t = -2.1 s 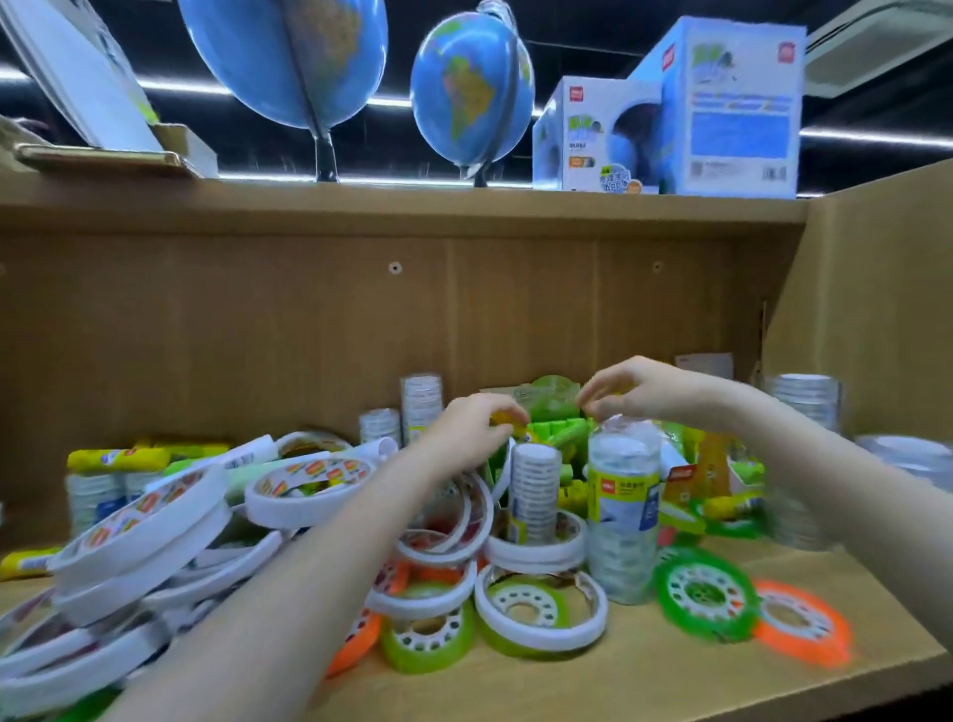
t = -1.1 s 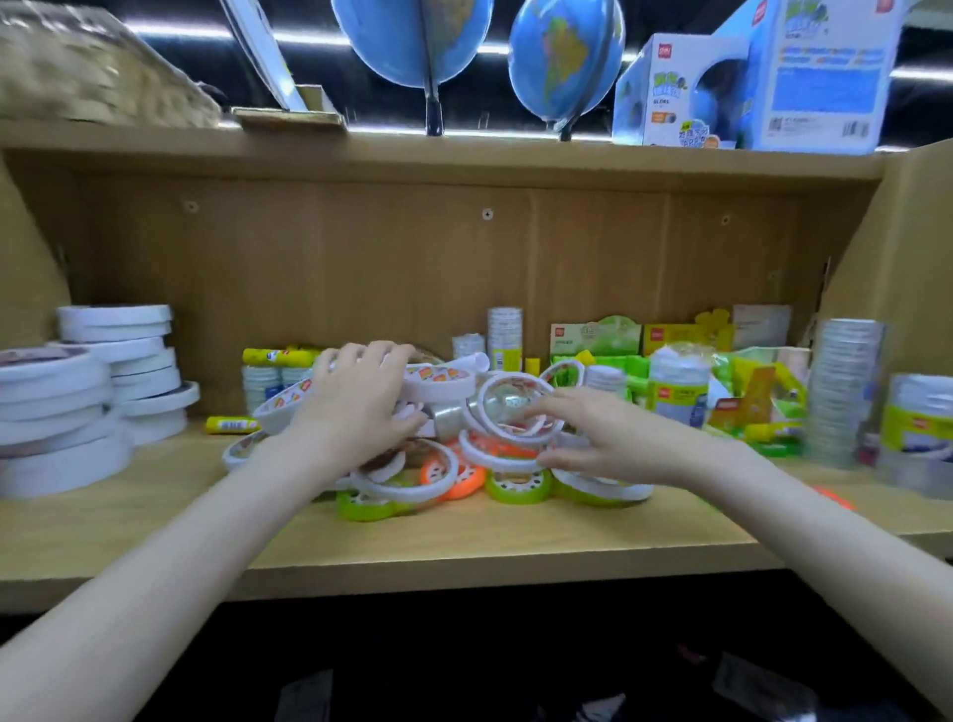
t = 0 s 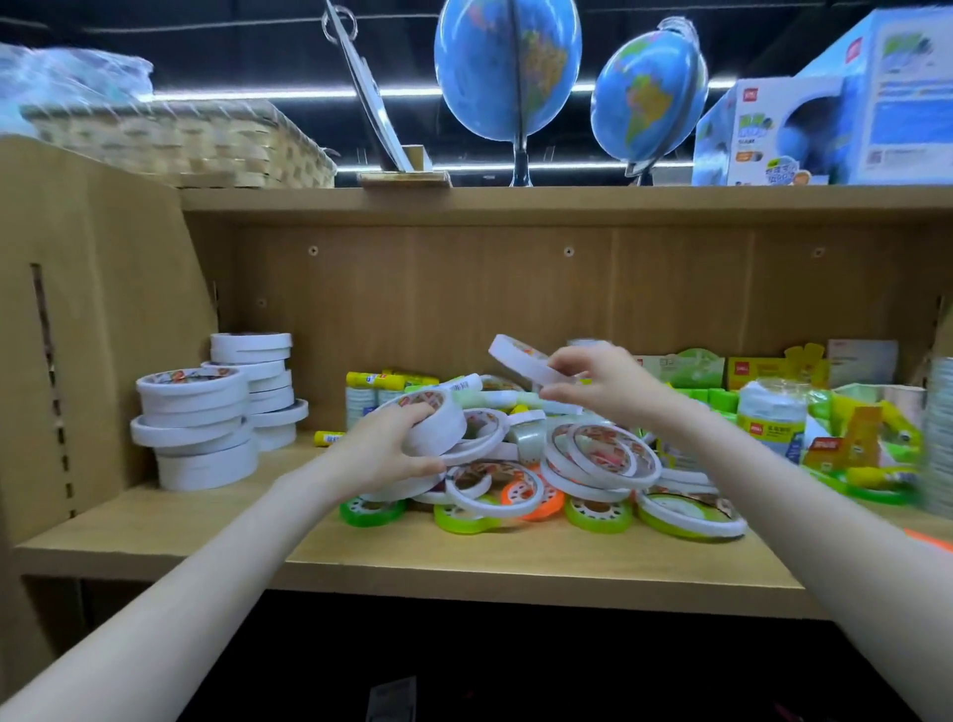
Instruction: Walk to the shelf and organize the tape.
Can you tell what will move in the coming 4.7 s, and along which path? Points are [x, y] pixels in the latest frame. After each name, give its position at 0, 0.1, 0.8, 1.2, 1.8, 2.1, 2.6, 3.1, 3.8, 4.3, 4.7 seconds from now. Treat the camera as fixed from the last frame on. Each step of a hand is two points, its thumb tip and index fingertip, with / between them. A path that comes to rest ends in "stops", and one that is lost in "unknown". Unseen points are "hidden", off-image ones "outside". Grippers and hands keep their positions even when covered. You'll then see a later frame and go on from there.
bunch of white tape rolls: [423, 427] [429, 426] [431, 409] [400, 361] [275, 482] [278, 471] [265, 479] [272, 478] [272, 478] [272, 478] [220, 491]
bunch of white tape rolls: [527, 360] [566, 370] [589, 448] [541, 400] [395, 385] [324, 354] [276, 416] [269, 407] [267, 412] [270, 416] [224, 423]
thin white tape roll: hidden hidden hidden hidden [333, 462] [333, 462] [333, 462] [351, 462] [223, 329] [215, 367] [215, 367]
left hand: [451, 458]/[441, 420] [454, 459]/[442, 423] [461, 446]/[457, 394] [433, 397]/[406, 367] [267, 516]/[291, 449] [270, 504]/[268, 444] [271, 491]/[225, 385] [263, 408]/[232, 397] [198, 424]/[178, 392] [163, 463]/[169, 435] [228, 511]/[162, 416]
right hand: [539, 389]/[541, 388] [576, 397]/[587, 398] [591, 482]/[607, 463] [539, 437]/[563, 430] [406, 423]/[412, 409] [337, 376]/[318, 347] [272, 459]/[287, 386] [366, 467]/[355, 447] [238, 329]/[228, 329] [284, 458]/[277, 407] [259, 480]/[236, 426]

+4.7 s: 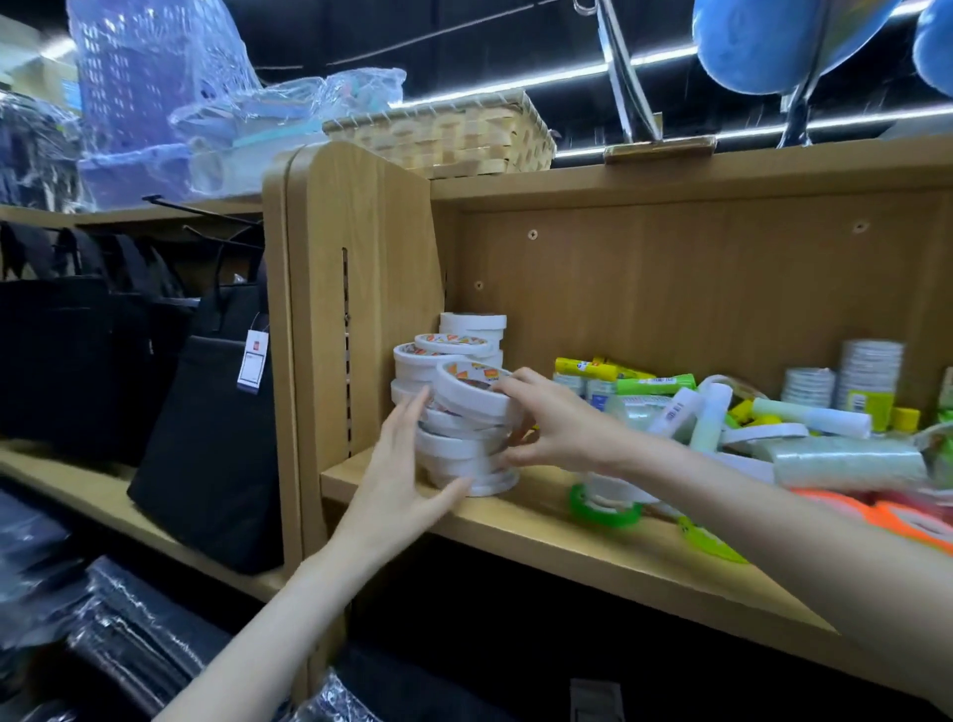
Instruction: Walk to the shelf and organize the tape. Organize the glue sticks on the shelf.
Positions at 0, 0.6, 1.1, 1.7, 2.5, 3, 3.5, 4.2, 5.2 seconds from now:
bunch of white tape rolls: [466, 459] [390, 454] stops
bunch of white tape rolls: [472, 396] [385, 394] stops
bunch of yellow and green glue sticks: hidden hidden [547, 425] [597, 340] [662, 374] [663, 362] [701, 351] outside outside
bunch of green and yellow glue sticks: hidden hidden hidden [578, 416] [578, 342] [601, 371] [609, 375] [811, 308] outside
left hand: [478, 479]/[431, 384] [405, 465]/[336, 370] [512, 460]/[518, 408] [525, 444]/[522, 397] [564, 370]/[570, 345] [579, 371]/[606, 350] [591, 382]/[615, 357] [777, 319]/[785, 302] outside
right hand: [500, 454]/[481, 400] [391, 417]/[390, 369] [570, 436]/[547, 420] [600, 350]/[588, 336] [658, 385]/[649, 376] [664, 377]/[646, 368] [698, 365]/[677, 352] outside outside

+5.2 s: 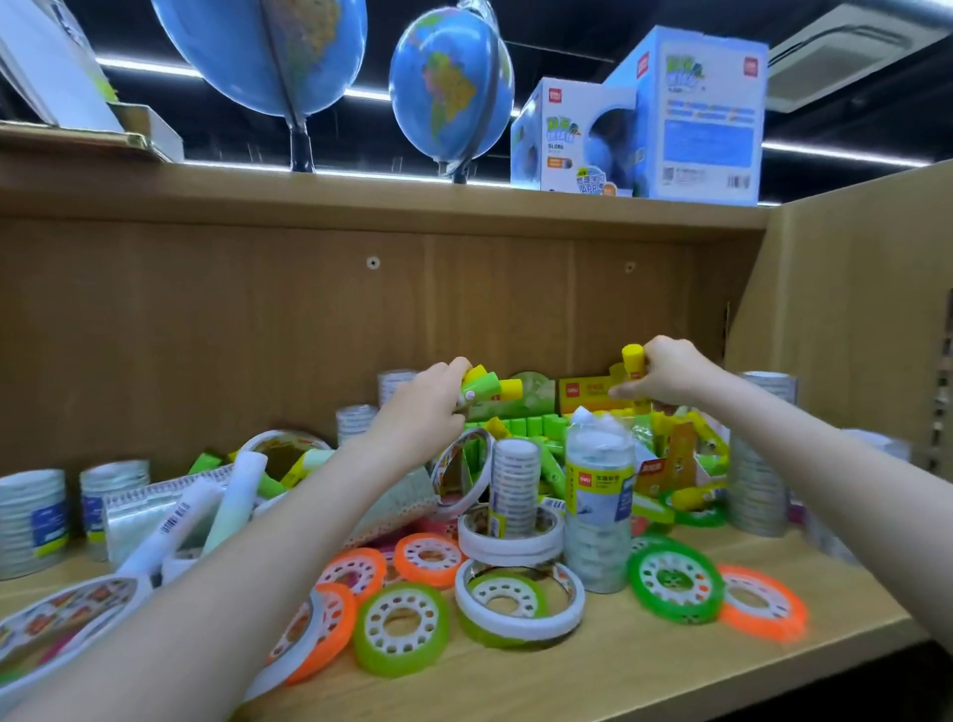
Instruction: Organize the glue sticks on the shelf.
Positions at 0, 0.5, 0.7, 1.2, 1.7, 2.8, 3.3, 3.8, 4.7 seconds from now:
bunch of green and yellow glue sticks: [487, 387] [506, 377] [534, 365] [519, 388] hidden hidden hidden hidden hidden
small bunch of white tape rolls: [60, 633] [60, 633] [60, 633] [60, 633] [60, 633] [60, 633] [160, 582] [57, 617] [78, 582]
pair of thin white tape rolls: hidden hidden hidden hidden hidden hidden [256, 542] [191, 565] [236, 481]
left hand: [452, 405]/[465, 383] [497, 396]/[495, 388] [533, 388]/[527, 378] [522, 397]/[512, 383] [532, 395]/[524, 385] [350, 661]/[370, 590] [145, 519]/[145, 535] [5, 717]/[49, 571] [62, 618]/[55, 569]
right hand: [605, 394]/[647, 380] [590, 366]/[576, 363] [567, 372]/[553, 368] [551, 402]/[549, 386] [569, 396]/[552, 401] [473, 608]/[477, 559] [366, 545]/[376, 518] [245, 560]/[247, 545] [265, 436]/[255, 421]

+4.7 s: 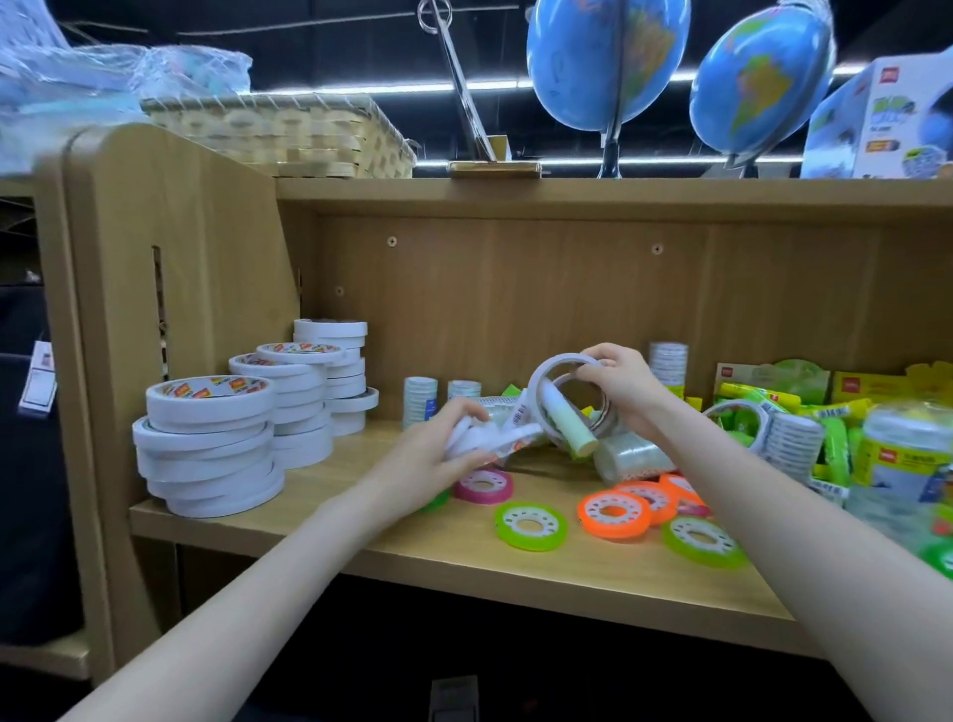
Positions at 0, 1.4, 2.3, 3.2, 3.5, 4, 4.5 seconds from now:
small bunch of white tape rolls: [488, 438] [379, 394] [378, 437] stops
pair of thin white tape rolls: [569, 399] [523, 388] [421, 423] [377, 407] stops
green tape roll: [435, 496] [435, 496] [361, 488] [335, 472] [360, 483] [407, 486] [527, 518]
pink tape roll: [482, 485] [482, 485] [482, 485] [482, 485] [482, 485] [538, 429] [631, 496]
lime tape roll: [530, 525] [530, 525] [530, 525] [530, 525] [530, 525] [530, 525] [550, 529]
left hand: [494, 451]/[492, 424] [402, 406]/[406, 370] [392, 493]/[391, 475] [347, 466]/[324, 404] [370, 471]/[356, 465] [433, 483]/[417, 480] [554, 540]/[554, 499]
right hand: [575, 375]/[570, 363] [523, 356]/[519, 365] [384, 418]/[372, 377] [356, 439]/[347, 392] [438, 463]/[434, 444] [528, 442]/[542, 443] [612, 543]/[604, 494]

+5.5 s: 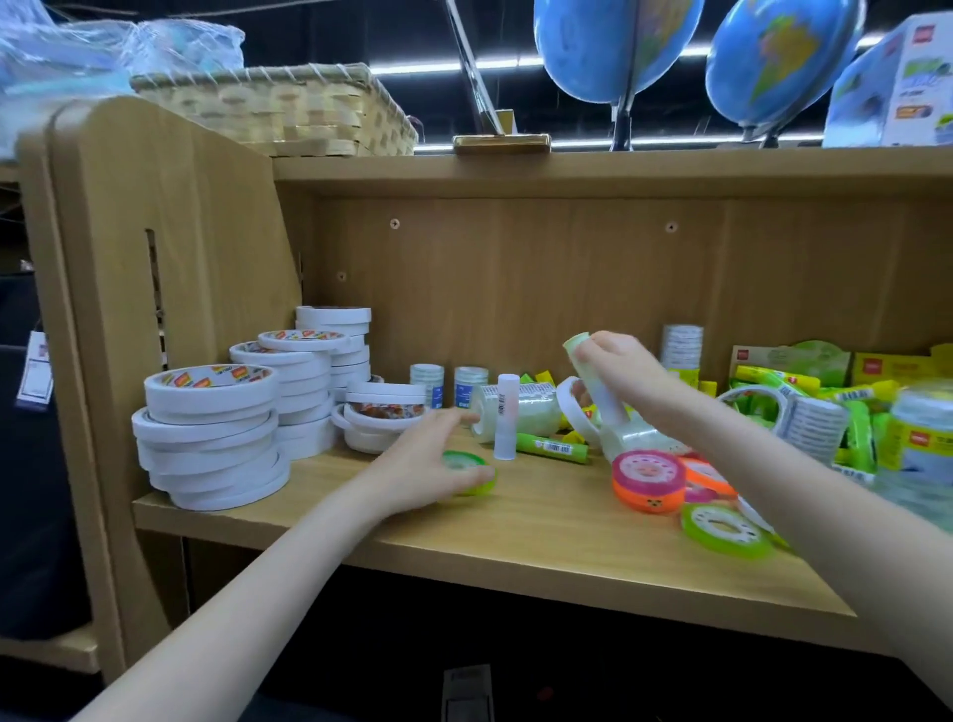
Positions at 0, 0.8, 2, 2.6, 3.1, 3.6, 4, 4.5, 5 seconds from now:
green tape roll: [463, 466] [482, 474] stops
pale green glue stick: [596, 380] [718, 340] outside outside outside outside outside stops
bright green glue stick: [552, 448] [680, 334] outside outside stops
white glue stick: [506, 415] [578, 367] [922, 425] [925, 435] [950, 447] outside outside outside outside
left hand: [492, 467]/[486, 412] [576, 343]/[575, 332] [922, 397]/[913, 361] [927, 403]/[917, 366] [948, 416]/[939, 375] outside [871, 473]/[858, 426] [859, 545]/[843, 503] [806, 536]/[805, 501]
right hand: [572, 348]/[577, 366] [695, 355]/[699, 350] outside outside outside outside outside outside outside

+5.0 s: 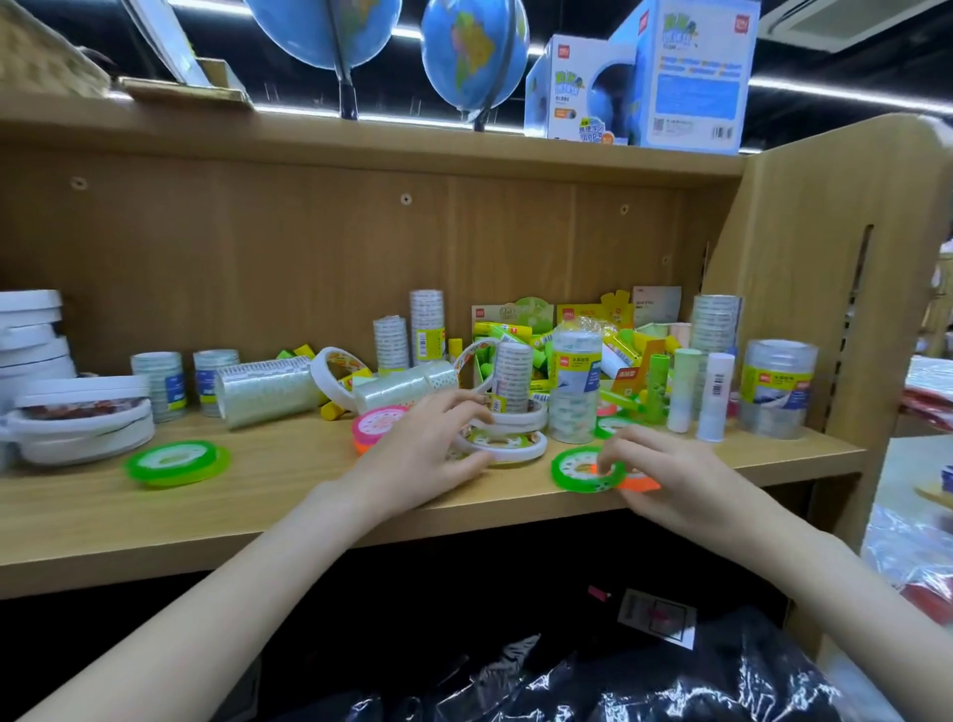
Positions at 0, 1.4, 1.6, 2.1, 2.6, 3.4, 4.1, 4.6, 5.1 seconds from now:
green tape roll: [171, 460] [200, 449] [189, 450] [201, 443] stops
lime tape roll: [194, 472] [220, 463] [200, 465] [204, 457] stops
green tape roll: [587, 469] [311, 444] stops
orange tape roll: [637, 478] [322, 459] stops
sleeve of clear tape rolls: [268, 390] [263, 392] [260, 392] [250, 357] [221, 378] [215, 379] [186, 378] stops
white tape roll: [343, 377] [343, 377] [343, 377] [343, 377] [333, 395] [319, 398] [292, 413] [79, 318] [101, 367]
left hand: [492, 449]/[495, 422] [238, 465]/[228, 399] [232, 460]/[212, 391] [215, 432]/[180, 370] [231, 403]/[241, 340] [195, 433]/[212, 389] [221, 404]/[236, 389] [30, 434]/[28, 397] [76, 430]/[82, 364]
right hand: [621, 490]/[601, 470] [267, 405]/[238, 357] [250, 413]/[225, 360] [227, 346]/[260, 307] [309, 415]/[298, 383] [316, 370]/[302, 362] [320, 426]/[316, 417] [108, 328]/[109, 326] [166, 372]/[147, 355]

